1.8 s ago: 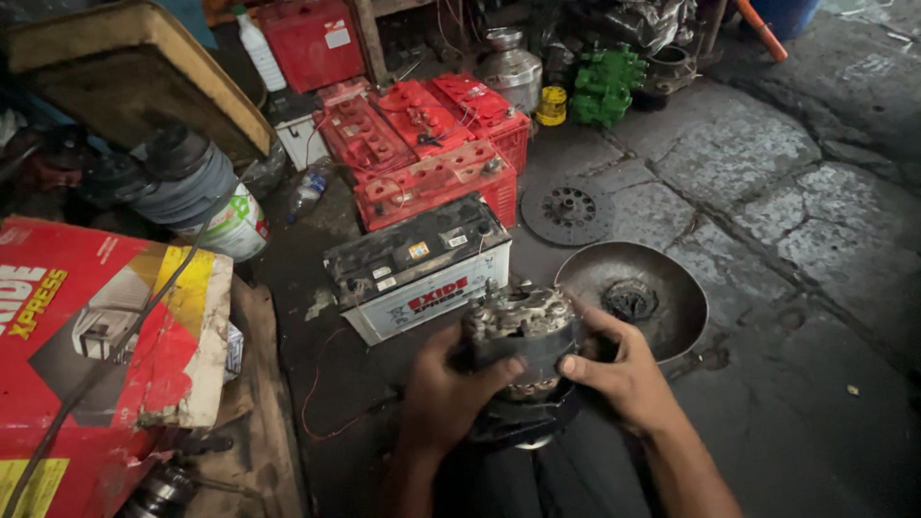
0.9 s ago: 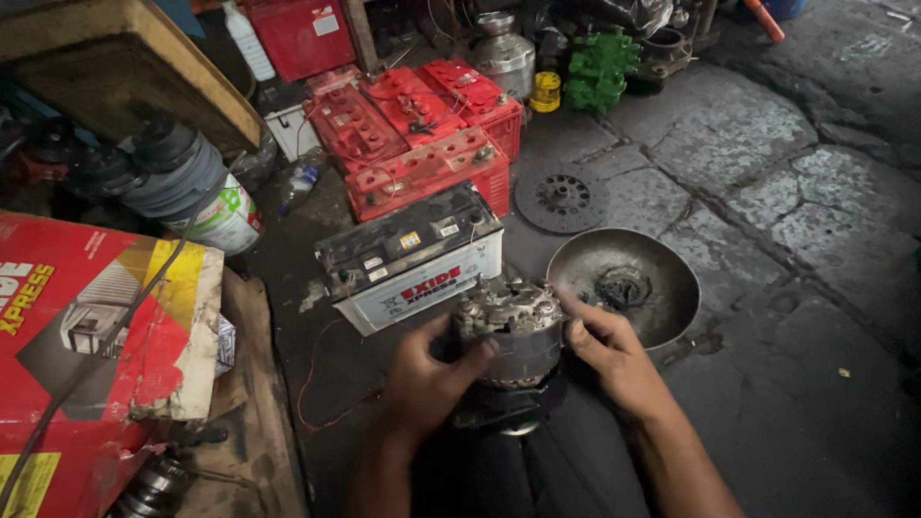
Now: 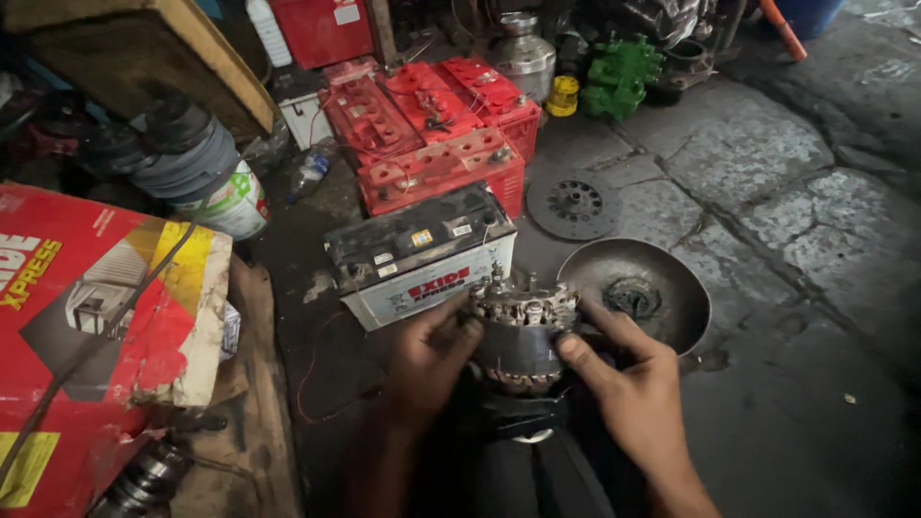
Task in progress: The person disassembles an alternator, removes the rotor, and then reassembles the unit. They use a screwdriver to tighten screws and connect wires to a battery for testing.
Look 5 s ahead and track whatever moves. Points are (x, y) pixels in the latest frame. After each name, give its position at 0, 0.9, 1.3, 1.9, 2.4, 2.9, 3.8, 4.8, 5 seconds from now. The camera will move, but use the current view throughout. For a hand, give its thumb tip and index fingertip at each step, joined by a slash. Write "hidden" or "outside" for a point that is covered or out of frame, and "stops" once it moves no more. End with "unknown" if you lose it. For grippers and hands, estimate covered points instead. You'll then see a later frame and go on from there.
metal alternator: (521, 342) (523, 358) (524, 362) (526, 370) (562, 449) (559, 461) (547, 444) (555, 460) (558, 466)
left hand: (474, 329)/(472, 297) (501, 371)/(477, 306) (501, 379)/(469, 317) (514, 395)/(474, 328) (507, 477)/(470, 395) (503, 512)/(481, 426) (509, 500)/(479, 415) (550, 495)/(470, 404) (557, 491)/(482, 393)
right hand: (569, 342)/(577, 300) (581, 353)/(579, 312) (578, 363)/(581, 317) (581, 375)/(579, 324) (615, 485)/(617, 406) outside/(602, 422) (595, 503)/(602, 399) (606, 480)/(587, 390) (612, 493)/(600, 403)

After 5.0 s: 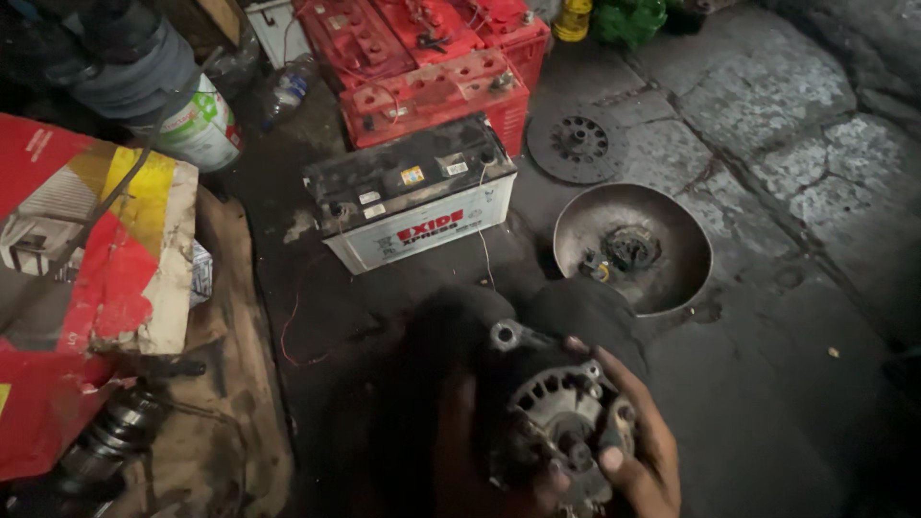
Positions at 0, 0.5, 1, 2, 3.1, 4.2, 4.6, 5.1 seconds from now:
metal alternator: (554, 424) (550, 444) (546, 439) (517, 443) (507, 318) (533, 224) stops
left hand: (553, 450)/(476, 348) (518, 437)/(458, 342) (528, 455)/(467, 350) (488, 479)/(436, 352) (489, 273)/(503, 286) (542, 319)/(458, 160) (547, 304)/(472, 160) (548, 300)/(463, 182)
right hand: (610, 454)/(600, 361) (647, 441)/(623, 395) (588, 473)/(633, 378) (557, 440)/(574, 370) (525, 268)/(495, 298) (599, 201)/(530, 205) (614, 192)/(546, 192) (610, 199)/(547, 197)

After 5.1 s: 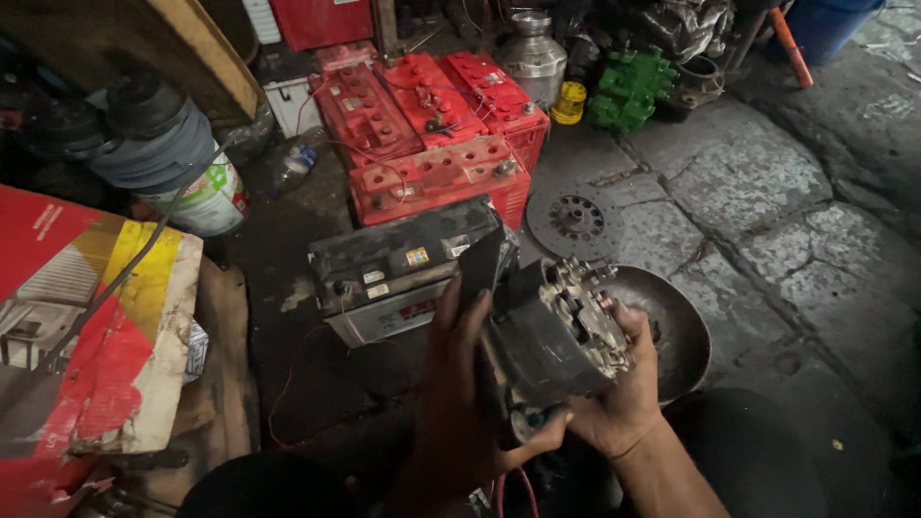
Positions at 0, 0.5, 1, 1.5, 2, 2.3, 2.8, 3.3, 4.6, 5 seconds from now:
metal alternator: (550, 334) (556, 340) (515, 359) (462, 398) (455, 407) (465, 407) (461, 409) (460, 414) (465, 425) (461, 424)
left hand: (562, 415)/(480, 297) (576, 421)/(487, 312) (463, 326)/(460, 320) (439, 362)/(442, 358) (431, 373)/(426, 358) (444, 378)/(424, 366) (430, 382)/(432, 380) (431, 381)/(423, 379) (466, 434)/(435, 411) (464, 438)/(435, 416)
right hand: (620, 306)/(557, 298) (628, 311)/(558, 303) (565, 327)/(531, 329) (483, 369)/(462, 369) (477, 386)/(472, 368) (486, 387)/(473, 373) (478, 389)/(469, 375) (478, 395)/(483, 378) (483, 413)/(483, 419) (484, 418)/(508, 395)

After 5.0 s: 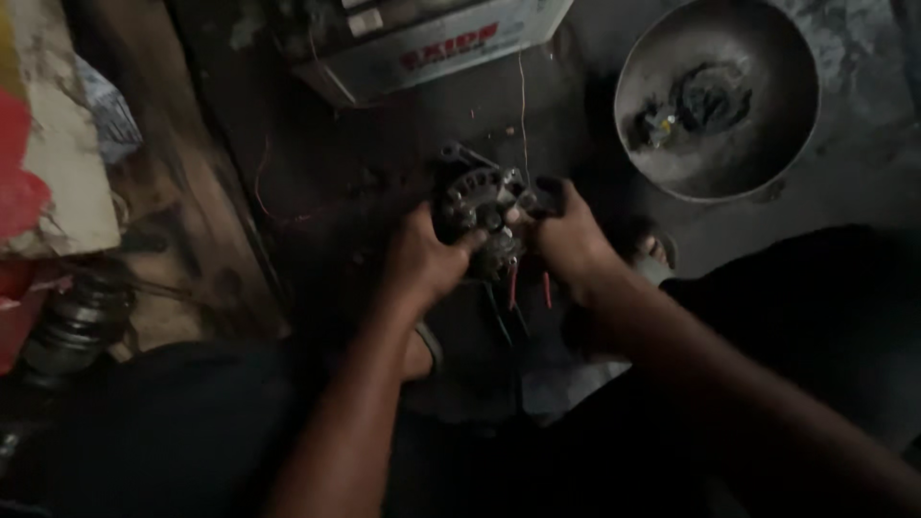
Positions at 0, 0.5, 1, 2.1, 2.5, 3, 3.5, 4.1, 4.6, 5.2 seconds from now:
metal alternator: (482, 216) (481, 216) (470, 207) (470, 220) (464, 222) (449, 224) (432, 231) (432, 226) (493, 225) (493, 225)
dark round rectifier plate: (712, 98) (712, 98) (712, 98) (712, 98) (689, 150) (564, 75) (550, 120) stops
long thin bolt: hidden hidden hidden hidden hidden hidden hidden hidden (687, 5) (428, 111)
left hand: (486, 234)/(451, 204) (478, 234)/(450, 213) (470, 220)/(437, 185) (481, 229)/(424, 170) (471, 233)/(423, 167) (452, 241)/(409, 177) (425, 236)/(385, 185) (421, 238)/(386, 185) (469, 160)/(426, 131) (469, 158)/(479, 126)
right hand: (510, 212)/(539, 182) (508, 210)/(550, 188) (534, 197)/(538, 197) (626, 172)/(630, 181) (628, 180)/(644, 178) (519, 141)/(532, 112) (627, 111)/(634, 105) (672, 182)/(672, 175) (675, 38)/(670, 32) (532, 147)/(529, 127)

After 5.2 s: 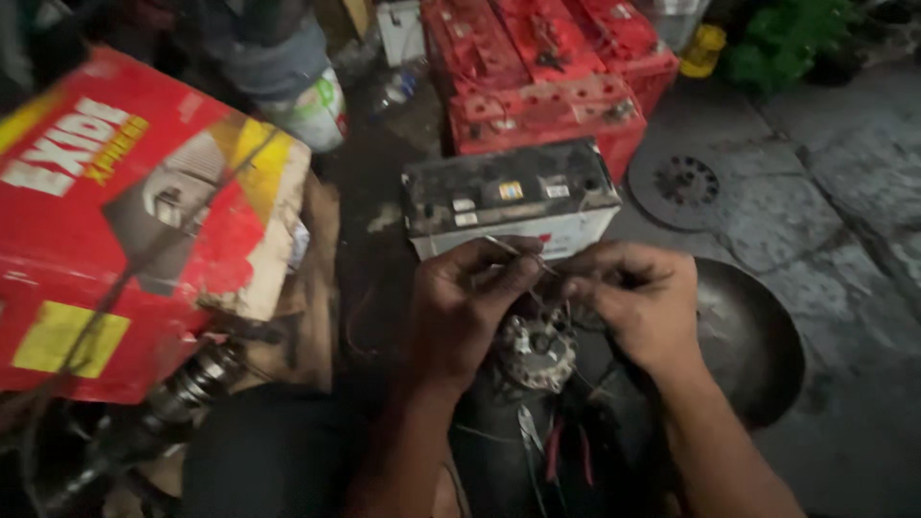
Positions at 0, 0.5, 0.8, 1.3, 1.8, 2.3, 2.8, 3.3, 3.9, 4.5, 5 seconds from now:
long thin bolt: (507, 248) (520, 252) (550, 263) hidden hidden hidden hidden hidden (521, 290) (498, 323) (514, 340)
long thin bolt: hidden hidden hidden hidden hidden hidden hidden hidden hidden (611, 369) (592, 355)
left hand: (531, 266)/(538, 253) (539, 276)/(562, 283) (548, 273)/(553, 294) (541, 259)/(547, 264) (542, 258)/(543, 257) (552, 316)/(539, 297) (536, 309)/(511, 302) (513, 279)/(491, 282) (536, 294)/(531, 274) (501, 314)/(496, 306) (515, 341)/(515, 332)
right hand: (572, 285)/(570, 272) (561, 276)/(556, 256) (611, 260)/(610, 260) (587, 288)/(592, 282) (567, 291)/(583, 289) (707, 314)/(710, 325) (680, 374)/(693, 374) (685, 344)/(698, 356) (546, 328)/(542, 321) (631, 384)/(638, 360) (606, 361)/(612, 344)

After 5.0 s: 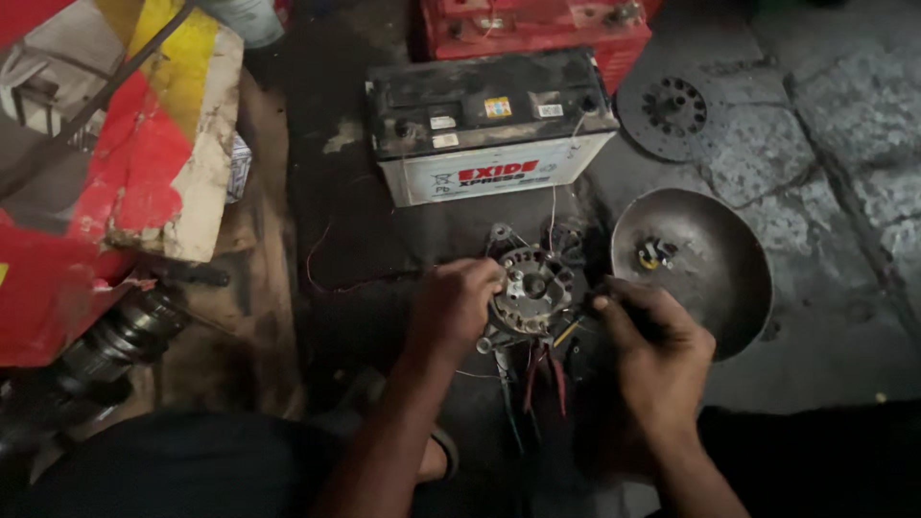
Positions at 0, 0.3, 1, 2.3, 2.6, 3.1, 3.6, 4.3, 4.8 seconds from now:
green-handled screwdriver: (573, 325) (573, 325) (573, 325) (573, 325) (573, 325) (573, 325) (578, 316) (656, 115) (583, 140)
long thin bolt: (499, 281) (494, 276) (484, 270) hidden hidden hidden hidden hidden hidden
long thin bolt: (587, 298) (571, 319) (549, 329) (548, 323) hidden hidden hidden hidden hidden
left hand: (501, 281)/(501, 271) (489, 275)/(488, 268) (482, 270)/(483, 259) (472, 279)/(471, 265) (465, 288)/(475, 275) (465, 324)/(494, 303) (476, 292)/(489, 261) (555, 214)/(542, 179) (541, 212)/(550, 193)
right hand: (602, 305)/(609, 287) (587, 322)/(599, 319) (558, 336)/(562, 326) (561, 333)/(561, 318) (561, 318)/(568, 306) (573, 347)/(592, 348) (546, 322)/(557, 329) (616, 177)/(609, 173) (607, 151)/(611, 68)

